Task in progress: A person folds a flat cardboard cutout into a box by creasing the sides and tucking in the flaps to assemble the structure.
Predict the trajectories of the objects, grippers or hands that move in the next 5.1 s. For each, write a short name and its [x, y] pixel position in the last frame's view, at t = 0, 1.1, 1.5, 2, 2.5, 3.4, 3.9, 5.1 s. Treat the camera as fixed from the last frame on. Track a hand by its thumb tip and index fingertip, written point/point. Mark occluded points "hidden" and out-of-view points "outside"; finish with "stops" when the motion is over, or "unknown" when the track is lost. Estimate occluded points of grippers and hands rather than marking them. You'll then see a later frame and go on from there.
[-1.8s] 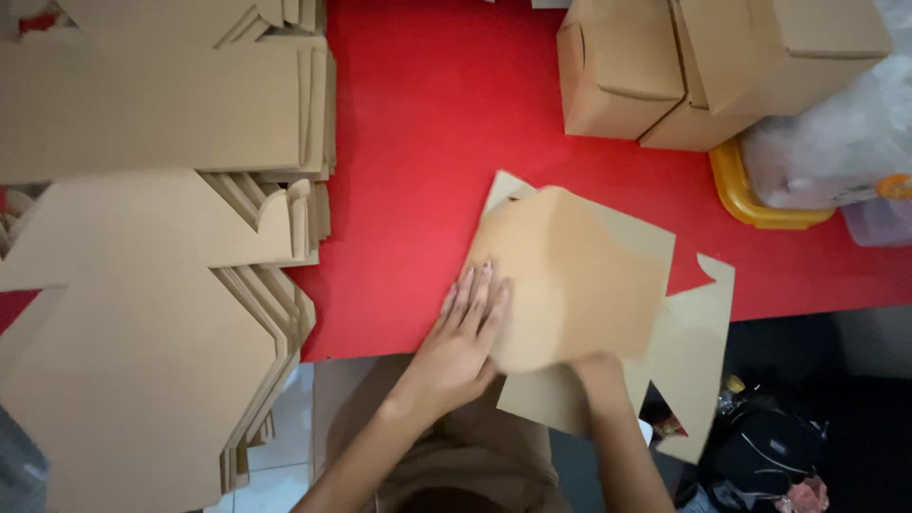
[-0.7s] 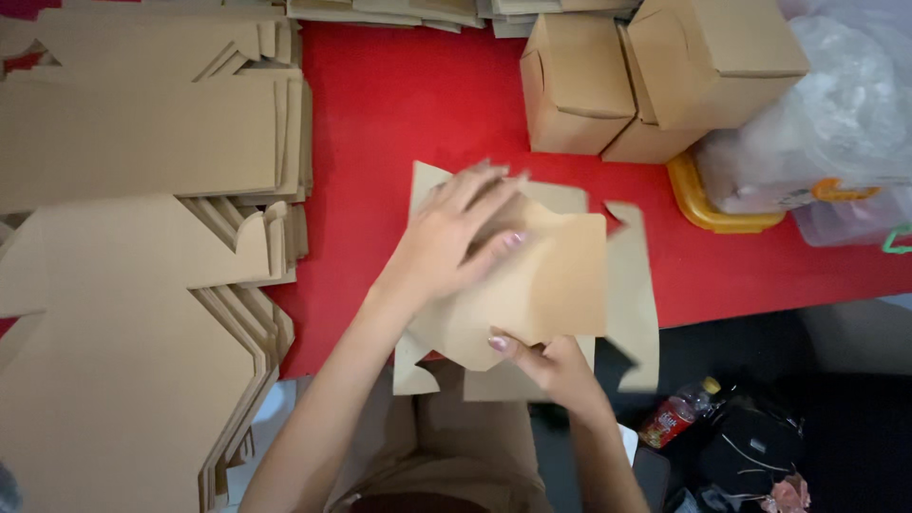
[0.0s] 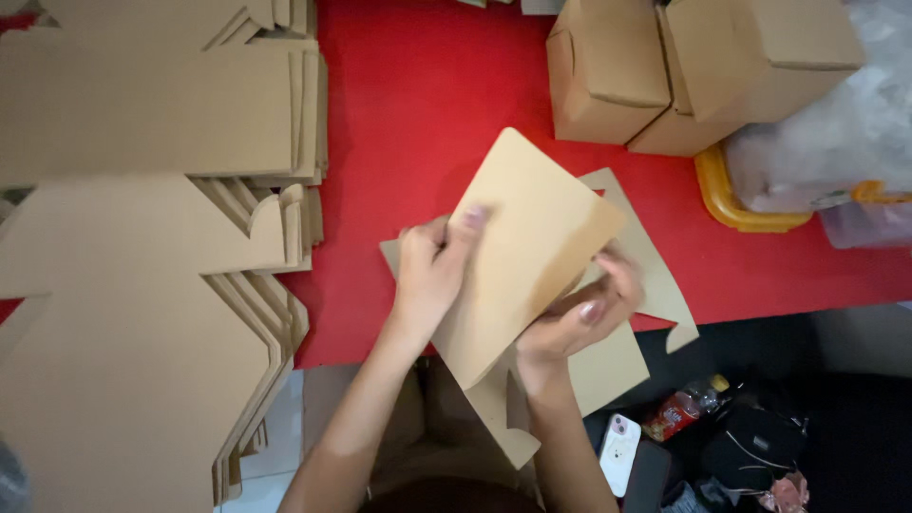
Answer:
brown cardboard box cutout: [530, 278] [515, 285] [481, 233] [489, 244] [473, 292] [445, 272] [456, 273] [422, 295]
assembled brown cardboard box: [606, 74] [606, 74] [606, 74] [606, 74] [606, 74] [572, 79] [585, 106] [585, 106]
left hand: [473, 210]/[464, 255] [421, 145]/[412, 205] [447, 201]/[436, 245] [366, 217]/[405, 249] [372, 270]/[374, 305] [415, 285]/[329, 218] [448, 370]/[449, 296] [415, 422]/[416, 349]
right hand: [603, 311]/[602, 261] [539, 178]/[531, 112] [476, 252]/[539, 181] [415, 312]/[411, 245] [492, 374]/[461, 354] [442, 293]/[447, 239] [470, 301]/[486, 233] [544, 203]/[568, 199]

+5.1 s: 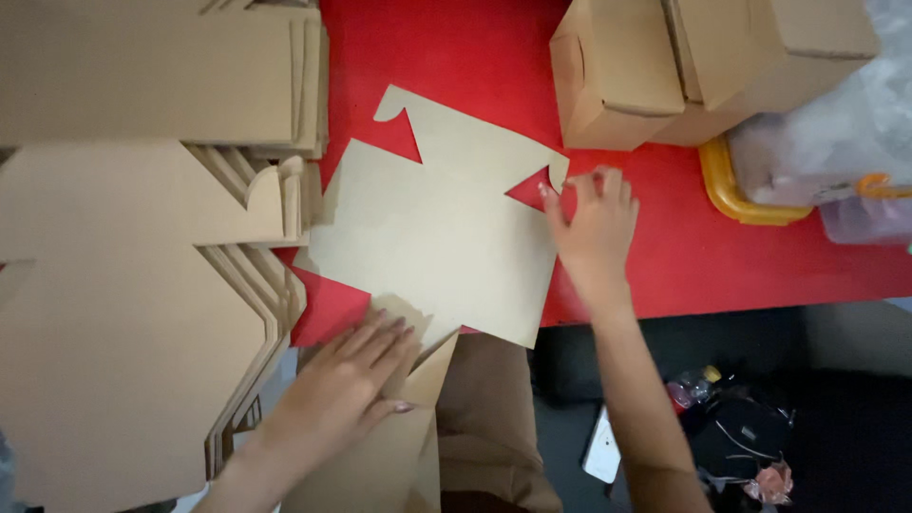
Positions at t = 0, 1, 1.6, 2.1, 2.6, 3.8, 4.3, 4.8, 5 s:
brown cardboard box cutout: [420, 278] [432, 282] [457, 244] [457, 248] [488, 258] [508, 244] [511, 275] stops
left hand: [410, 406]/[413, 332] [459, 230]/[433, 180] [480, 240]/[472, 184] [381, 199]/[385, 171] [387, 261]/[340, 241] [441, 304]/[393, 237] [482, 253]/[427, 188] [523, 226]/[478, 184] [481, 220]/[462, 185]
right hand: [547, 188]/[571, 185] [520, 260]/[561, 200] [475, 171]/[491, 88] [431, 156]/[453, 120] [452, 213]/[485, 148] [594, 173]/[579, 151] [507, 222]/[479, 192] [550, 196]/[540, 171] [545, 219]/[531, 179]

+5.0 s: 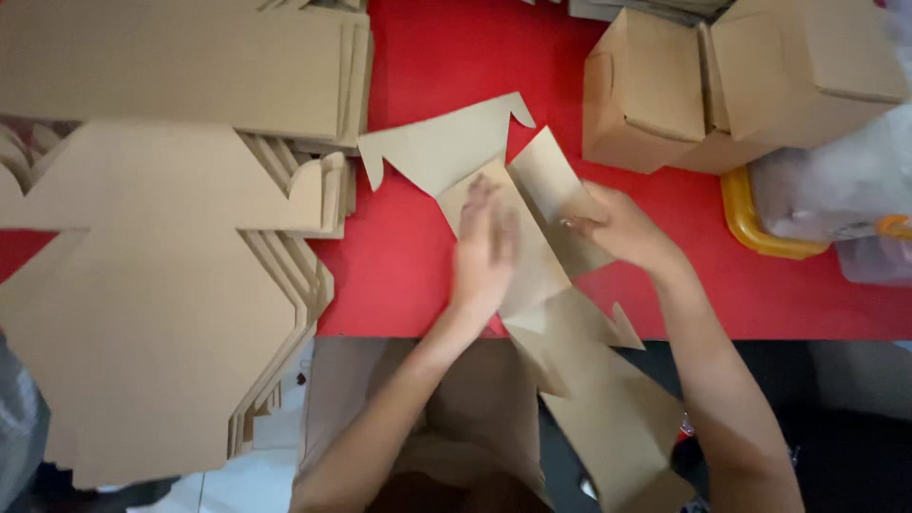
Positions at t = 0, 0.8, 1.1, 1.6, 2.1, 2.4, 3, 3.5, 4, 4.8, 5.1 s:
brown cardboard box cutout: [534, 278] [544, 254] [526, 256] [525, 254] [526, 260] [546, 261] [557, 246] [549, 248] [545, 245] [530, 244] [532, 246]
left hand: [510, 229]/[494, 194] [393, 238]/[372, 215] [397, 232]/[386, 219] [480, 277]/[457, 225] [404, 198]/[371, 149] [408, 262]/[431, 209] [451, 337]/[426, 301] [441, 276]/[411, 298] [488, 298]/[451, 304] [464, 304]/[445, 311] [470, 309]/[458, 315]
right hand: [572, 232]/[560, 193] [534, 212]/[530, 171] [464, 318]/[453, 246] [480, 312]/[458, 267] [484, 396]/[462, 339] [534, 332]/[521, 327] [516, 276]/[507, 279] [508, 276]/[502, 284] [518, 279]/[522, 287] [504, 292]/[511, 301] [511, 306]/[518, 302]

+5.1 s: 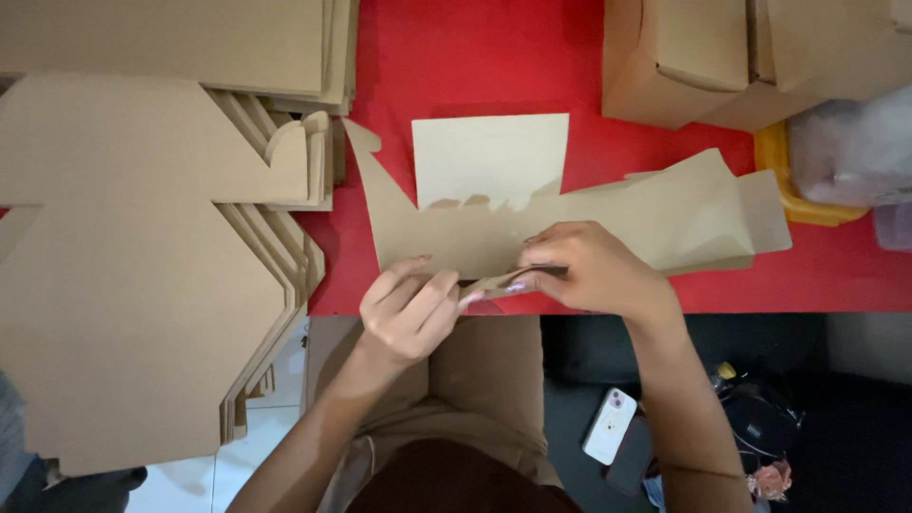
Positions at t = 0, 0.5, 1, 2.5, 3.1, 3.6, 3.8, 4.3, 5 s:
brown cardboard box cutout: [542, 217] [538, 221] [549, 219] [564, 215] [562, 207] [550, 239] [530, 294] [576, 330] [463, 201]
left hand: [471, 289]/[458, 294] [476, 287]/[458, 296] [492, 289]/[470, 310] [506, 281]/[506, 298] [517, 273]/[511, 277] [508, 333]/[514, 327] [511, 409]/[525, 423] [526, 459]/[545, 430] [565, 258]/[523, 170]
right hand: [515, 281]/[523, 277] [526, 286]/[540, 271] [513, 294]/[548, 272] [547, 286]/[541, 289] [544, 275]/[535, 281] [515, 371]/[551, 352] [630, 404]/[591, 400] [645, 299]/[656, 263] [551, 327]/[548, 312]

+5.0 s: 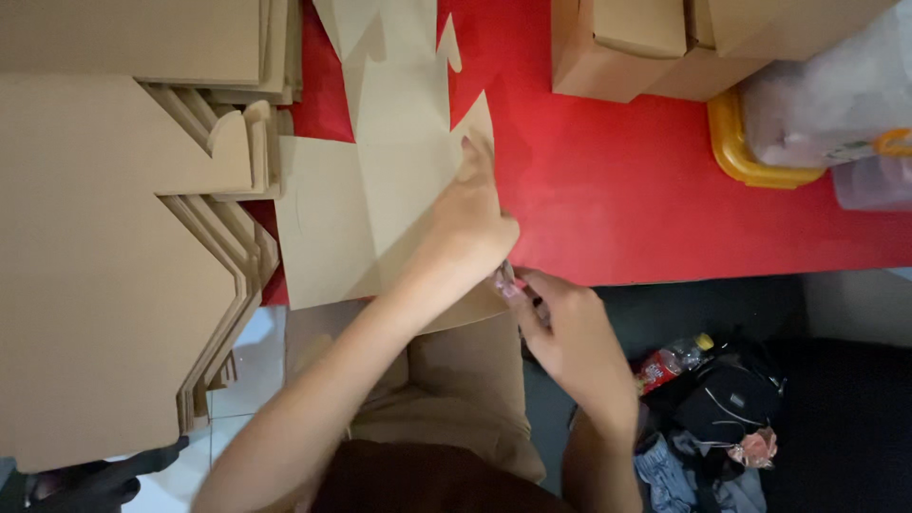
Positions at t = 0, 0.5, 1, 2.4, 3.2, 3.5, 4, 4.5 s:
brown cardboard box cutout: [406, 178] [407, 187] [403, 180] [438, 165] [412, 191] [431, 211] [452, 192] [472, 196]
left hand: [508, 227]/[465, 145] [493, 198]/[477, 166] [497, 201]/[471, 141] [523, 231]/[510, 140] [525, 209]/[500, 162] [412, 142]/[455, 68] [412, 152]/[413, 103] [417, 280]/[436, 278]
right hand: [502, 297]/[501, 284] [530, 236]/[532, 269] [523, 237]/[528, 278] [558, 218]/[546, 228] [539, 217]/[523, 233] [509, 238]/[528, 212] [568, 230]/[575, 233] [500, 377]/[491, 341]

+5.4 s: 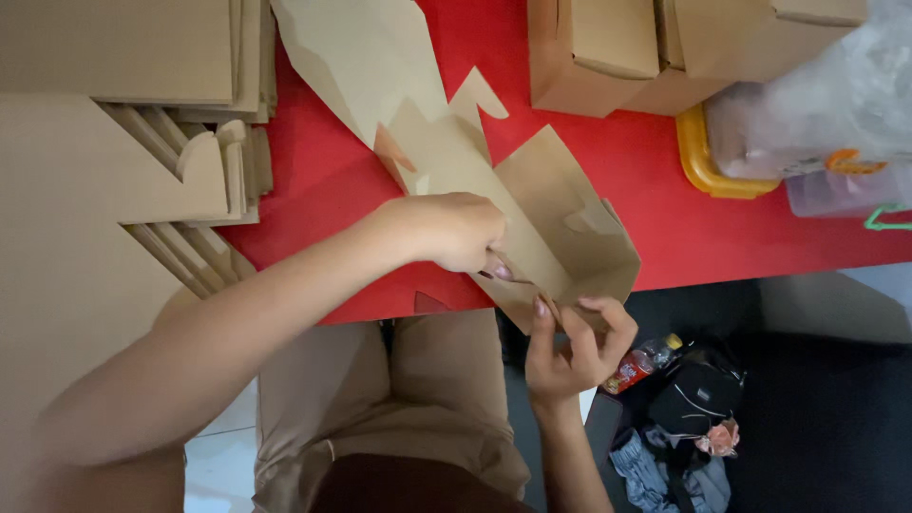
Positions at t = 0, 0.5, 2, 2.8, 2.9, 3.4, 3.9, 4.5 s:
brown cardboard box cutout: [492, 185] [494, 196] [405, 195] [375, 208] [367, 211] [444, 253] [466, 293] [519, 252]
left hand: [500, 266]/[495, 265] [517, 256]/[493, 273] [408, 250]/[356, 282] [409, 354]/[416, 291] [391, 357]/[404, 298] [356, 333]/[289, 350] [351, 293]/[292, 278] [434, 268]/[395, 291]
right hand: [546, 297]/[555, 309] [538, 284]/[546, 290] [502, 250]/[522, 279] [452, 87]/[464, 72] [464, 77]/[464, 58] [558, 173]/[554, 134] [592, 299]/[610, 271] [532, 292]/[526, 303]

